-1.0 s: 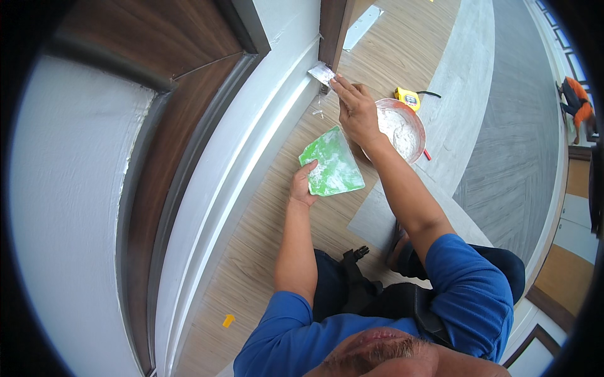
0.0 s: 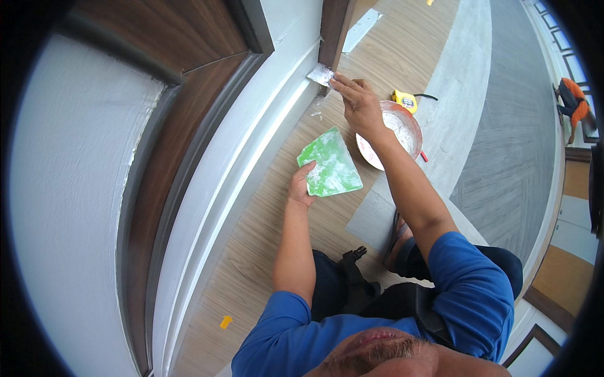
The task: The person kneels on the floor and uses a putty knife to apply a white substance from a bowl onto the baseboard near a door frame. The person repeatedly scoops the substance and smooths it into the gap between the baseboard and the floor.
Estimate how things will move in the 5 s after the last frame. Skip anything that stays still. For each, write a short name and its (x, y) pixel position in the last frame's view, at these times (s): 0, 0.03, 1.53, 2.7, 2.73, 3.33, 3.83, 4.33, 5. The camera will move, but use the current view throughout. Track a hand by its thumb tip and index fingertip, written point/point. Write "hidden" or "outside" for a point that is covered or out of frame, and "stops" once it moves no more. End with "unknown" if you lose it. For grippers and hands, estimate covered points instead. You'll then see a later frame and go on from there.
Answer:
green plastic scraper: (329, 165) (330, 166) (326, 160) (317, 157) (318, 159) (326, 160) stops
metal putty knife: (327, 78) (327, 79) (327, 79) (387, 127) (388, 129) (401, 138) (400, 143) stops
left hand: (313, 162)/(322, 156) (313, 162)/(322, 156) (311, 161)/(317, 154) (305, 164)/(302, 153) (306, 164)/(304, 153) (315, 161)/(317, 155) stops
right hand: (345, 96)/(333, 80) (345, 96)/(333, 81) (344, 95)/(334, 80) (394, 130)/(389, 121) (395, 133)/(389, 124) (405, 137)/(410, 136) (401, 142)/(405, 143) (395, 142)/(396, 143) (399, 138)/(403, 138)

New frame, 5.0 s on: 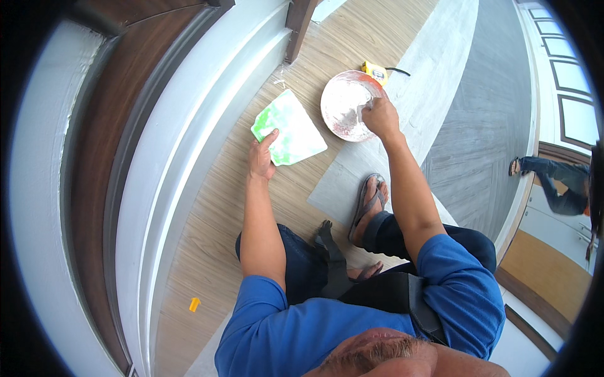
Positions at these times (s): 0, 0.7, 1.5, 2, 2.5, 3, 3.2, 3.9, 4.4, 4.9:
green plastic scraper: (289, 129) (288, 128) (287, 128) (284, 126) (284, 119) (285, 120) (288, 129) (276, 123) (270, 129) (270, 133)
metal putty knife: (364, 110) (357, 112) (335, 107) (316, 119) (346, 99) (323, 116) (328, 119) (309, 71) (284, 51) (278, 39)
left hand: (277, 130)/(280, 124) (276, 129)/(280, 122) (270, 130)/(277, 121) (267, 128)/(275, 119) (273, 129)/(275, 115) (283, 133)/(285, 124) (289, 135)/(291, 122) (275, 135)/(267, 121) stops
right hand: (368, 108)/(372, 109) (361, 111)/(365, 111) (346, 115)/(338, 105) (327, 131)/(320, 119) (350, 109)/(348, 101) (335, 113)/(329, 116) (337, 114)/(330, 116) (332, 79)/(309, 67) (277, 64)/(288, 55) (265, 44)/(281, 39)

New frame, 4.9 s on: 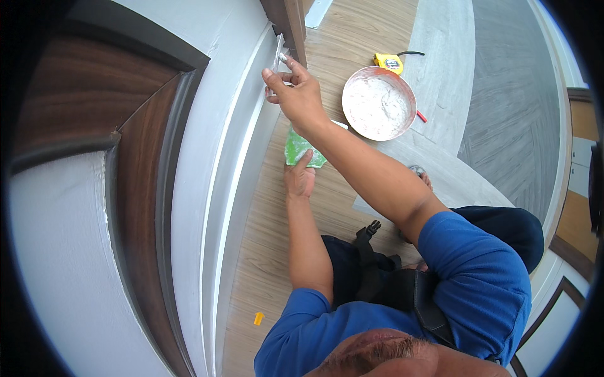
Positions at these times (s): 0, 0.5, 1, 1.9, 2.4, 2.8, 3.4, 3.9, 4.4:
green plastic scraper: (302, 150) (305, 149) (315, 142) (319, 138) stops
metal putty knife: (277, 62) (272, 60) (283, 74) (290, 62) (276, 54) (280, 64) (289, 70) (285, 64) (281, 63)
right hand: (265, 73)/(282, 60) (259, 64)/(275, 57) (276, 81)/(285, 74) (286, 66)/(291, 65) (265, 58)/(282, 53) (273, 63)/(279, 68) (283, 72)/(289, 73) (274, 70)/(289, 64) (274, 71)/(284, 67)

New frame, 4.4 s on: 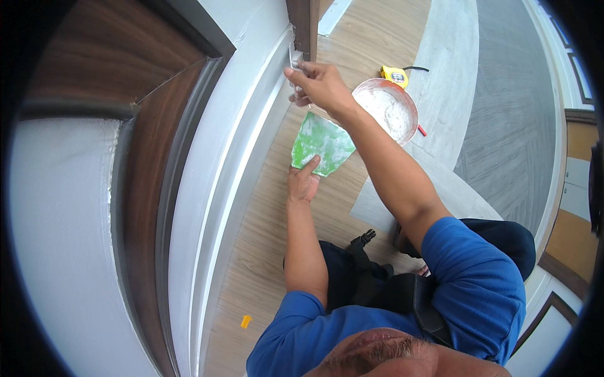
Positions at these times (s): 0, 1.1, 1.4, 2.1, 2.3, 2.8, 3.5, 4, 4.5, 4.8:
metal putty knife: (294, 66) (294, 65) (292, 66) (298, 70) (303, 76) (296, 65) (299, 63) (301, 59) (300, 59) (296, 65)
right hand: (288, 73)/(295, 71) (284, 68)/(296, 67) (282, 68)/(289, 70) (293, 74)/(299, 71) (296, 82)/(303, 76) (287, 69)/(298, 67) (292, 68)/(299, 69) (295, 65)/(302, 65) (295, 63)/(301, 63) (290, 67)/(297, 65)

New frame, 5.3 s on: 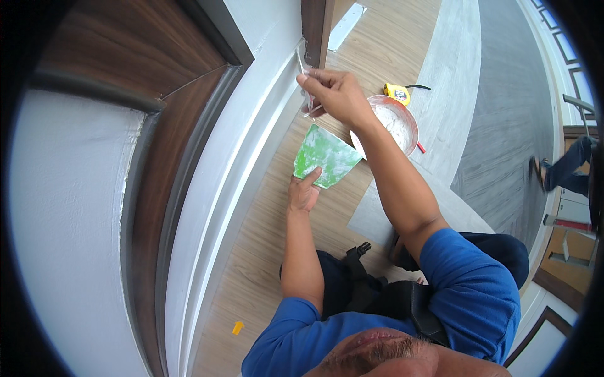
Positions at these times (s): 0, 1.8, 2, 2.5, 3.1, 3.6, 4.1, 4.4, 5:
green plastic scraper: (326, 156) (314, 164) (315, 164) (312, 163) (318, 162) (320, 165) (311, 159) (309, 161) (302, 163)
metal putty knife: (305, 77) (349, 163) (359, 154) (357, 138) (356, 132) (350, 142) (371, 148) (337, 152) (336, 150)
left hand: (320, 169)/(315, 155) (305, 167)/(306, 155) (306, 169)/(307, 156) (303, 169)/(305, 154) (307, 168)/(311, 153) (310, 168)/(313, 154) (301, 164)/(305, 153) (299, 163)/(305, 153) (291, 165)/(297, 154)
right hand: (300, 76)/(305, 76) (363, 175)/(349, 156) (373, 166)/(360, 150) (367, 148)/(361, 139) (367, 134)/(359, 131) (358, 146)/(354, 143) (381, 152)/(375, 149) (357, 160)/(345, 151) (354, 162)/(346, 151)

